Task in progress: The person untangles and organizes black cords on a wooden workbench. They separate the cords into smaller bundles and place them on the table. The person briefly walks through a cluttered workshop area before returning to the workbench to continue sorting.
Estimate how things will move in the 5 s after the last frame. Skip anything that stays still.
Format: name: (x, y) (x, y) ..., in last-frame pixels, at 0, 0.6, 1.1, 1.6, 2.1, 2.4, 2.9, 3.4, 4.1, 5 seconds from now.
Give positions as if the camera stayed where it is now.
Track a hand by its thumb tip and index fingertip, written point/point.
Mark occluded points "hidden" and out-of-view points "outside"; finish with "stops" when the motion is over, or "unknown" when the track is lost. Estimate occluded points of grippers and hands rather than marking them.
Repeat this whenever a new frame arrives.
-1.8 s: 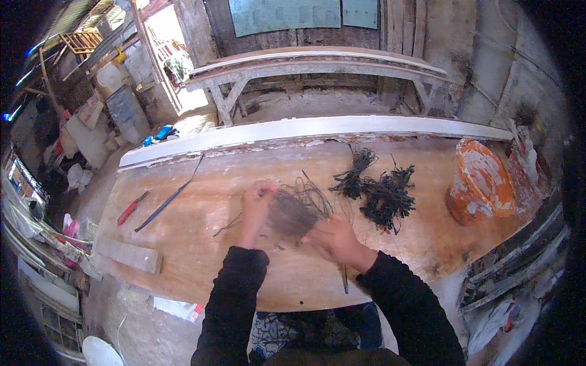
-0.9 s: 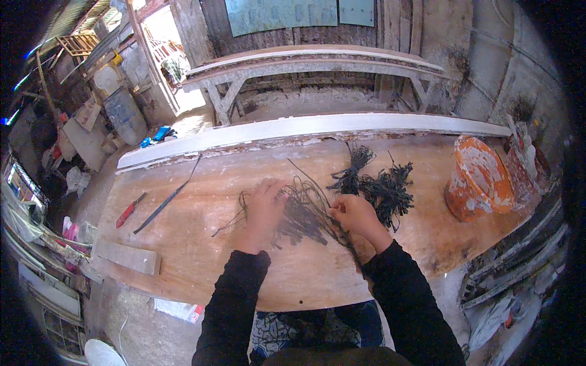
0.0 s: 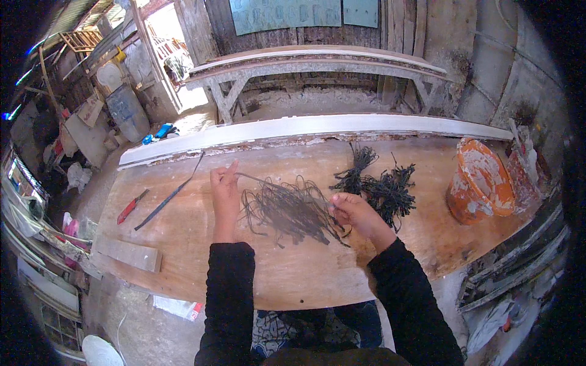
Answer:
thin black plastic cord: (298, 196) (292, 196) (309, 168) (311, 158) (310, 166) (312, 166) (318, 165) (326, 165) (297, 167) (313, 167)
left hand: (238, 177)/(240, 164) (224, 172)/(221, 169) (238, 179)/(236, 178) (308, 198)/(306, 199) (311, 202)/(310, 204) (311, 201)/(312, 203) (312, 201)/(312, 202) (312, 202)/(313, 202) (312, 201)/(312, 204) (314, 206)/(307, 207)
right hand: (333, 195)/(331, 209) (332, 217)/(330, 218) (381, 169)/(374, 167) (328, 205)/(327, 204) (320, 208)/(321, 208) (318, 211)/(320, 210) (319, 213)/(319, 211) (319, 214)/(321, 213) (319, 213)/(317, 211) (322, 209)/(320, 204)

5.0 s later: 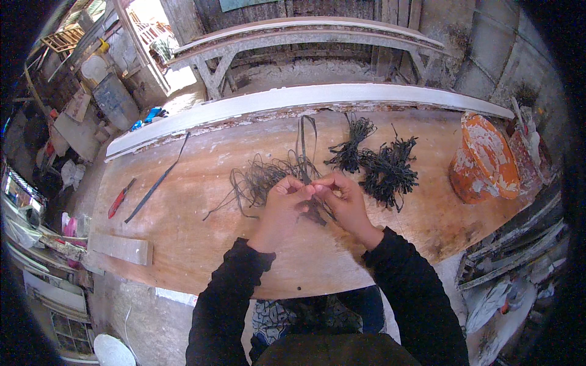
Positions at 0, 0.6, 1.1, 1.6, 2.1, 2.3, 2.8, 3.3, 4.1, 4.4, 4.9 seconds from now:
thin black plastic cord: (305, 145) (326, 161) (317, 184) (316, 181) (317, 182) (315, 187) (317, 185) (318, 187) (312, 188) (310, 188) (310, 181)
left hand: (308, 187)/(300, 189) (312, 189)/(312, 185) (313, 192)/(311, 187) (307, 190)/(305, 183) (308, 191)/(307, 188) (310, 189)/(310, 187) (308, 189)/(313, 181) (312, 191)/(314, 185) (310, 190)/(310, 190) (299, 179)/(299, 183) (307, 186)/(301, 168)

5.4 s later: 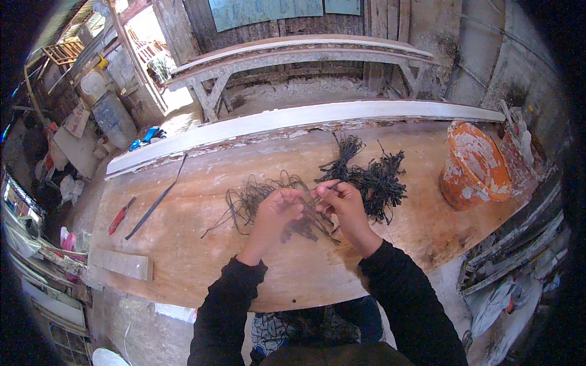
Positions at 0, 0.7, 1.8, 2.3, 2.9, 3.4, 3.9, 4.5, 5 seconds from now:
thin black plastic cord: (311, 192) (307, 188) (318, 190) (281, 213) (320, 182) (299, 204) (311, 186) (314, 192) (311, 182)
left hand: (301, 206)/(299, 194) (280, 196)/(280, 183) (296, 211)/(292, 204) (267, 188)/(267, 186) (283, 197)/(279, 196) (280, 193)/(278, 192) (275, 194)/(276, 193) (299, 210)/(293, 211) (266, 188)/(264, 190)
right hand: (323, 187)/(319, 190) (333, 178)/(325, 178) (340, 179)/(338, 170) (302, 234)/(298, 228) (337, 178)/(335, 177) (313, 219)/(314, 213) (333, 182)/(333, 179) (319, 199)/(321, 198) (323, 192)/(319, 189)

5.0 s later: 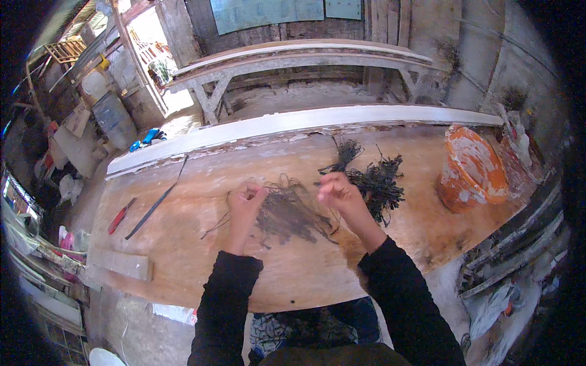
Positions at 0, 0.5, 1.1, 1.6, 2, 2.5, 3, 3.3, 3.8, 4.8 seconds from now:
thin black plastic cord: (309, 185) (326, 195) (282, 208) (326, 195) (317, 185) (280, 217) (335, 198) (324, 186) (278, 217) (273, 210)
left hand: (265, 191)/(263, 193) (309, 231)/(307, 230) (266, 191)/(266, 193) (320, 235)/(318, 234) (287, 199)/(284, 201) (269, 194)/(269, 196) (329, 240)/(329, 238) (298, 207)/(296, 207) (270, 194)/(271, 192) (264, 189)/(261, 192)
right hand: (321, 195)/(317, 192) (327, 190)/(331, 187) (310, 235)/(302, 236) (328, 185)/(330, 185) (329, 185)/(329, 183) (291, 251)/(286, 244) (334, 178)/(337, 178) (338, 180)/(337, 178) (290, 249)/(287, 245) (296, 237)/(291, 235)

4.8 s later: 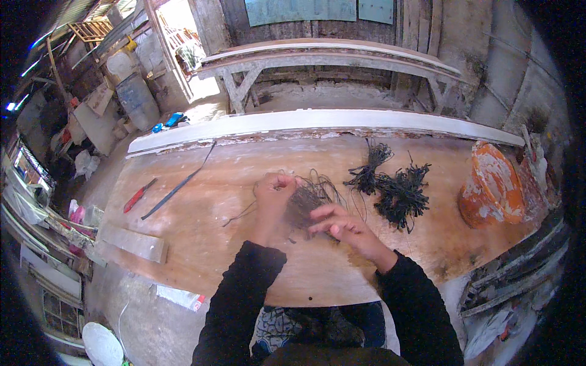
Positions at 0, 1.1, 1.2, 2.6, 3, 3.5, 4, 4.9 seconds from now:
thin black plastic cord: (304, 204) (354, 191) (354, 191) hidden hidden hidden hidden hidden
wide black plastic strip: (182, 184) (182, 184) (182, 184) (182, 184) (186, 192) (199, 175) (335, 204) (336, 208)
left hand: (296, 182)/(293, 185) (348, 239)/(347, 240) (344, 235)/(342, 235) (192, 182)/(185, 176) (189, 184)/(188, 186) (217, 160)/(221, 159) (323, 197)/(324, 197) (323, 196)/(326, 198)
right hand: (326, 234)/(322, 231) (359, 187)/(360, 185) (358, 188)/(360, 186) (333, 211)/(353, 211) (333, 210)/(348, 211) (338, 206)/(342, 204) (333, 200)/(332, 202) (337, 196)/(337, 202)

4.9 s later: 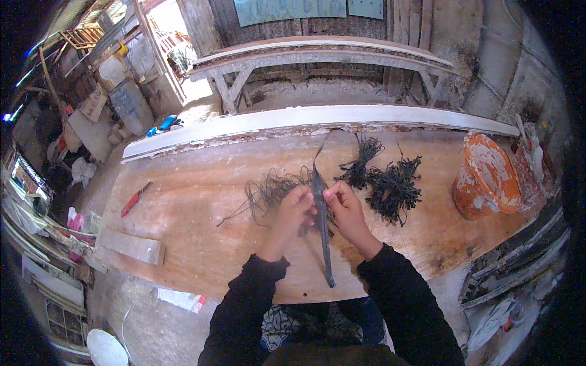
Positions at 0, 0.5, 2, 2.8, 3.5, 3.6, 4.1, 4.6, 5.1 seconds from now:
wide black plastic strip: (320, 203) (316, 202) (315, 195) (315, 202) (310, 198) (289, 192) (154, 228) (313, 204) (322, 201)
left hand: (312, 192)/(315, 195) (320, 196)/(318, 196) (317, 198)/(318, 191) (319, 201)/(319, 197) (309, 201)/(312, 194) (278, 194)/(286, 191) (140, 213)/(141, 213) (311, 196)/(312, 194) (318, 203)/(318, 201)
right hand: (326, 192)/(326, 198) (321, 201)/(322, 200) (323, 200)/(324, 194) (324, 201)/(324, 201) (324, 203)/(328, 205) (328, 201)/(331, 202) (343, 196)/(346, 197) (325, 198)/(323, 198) (323, 205)/(326, 204)

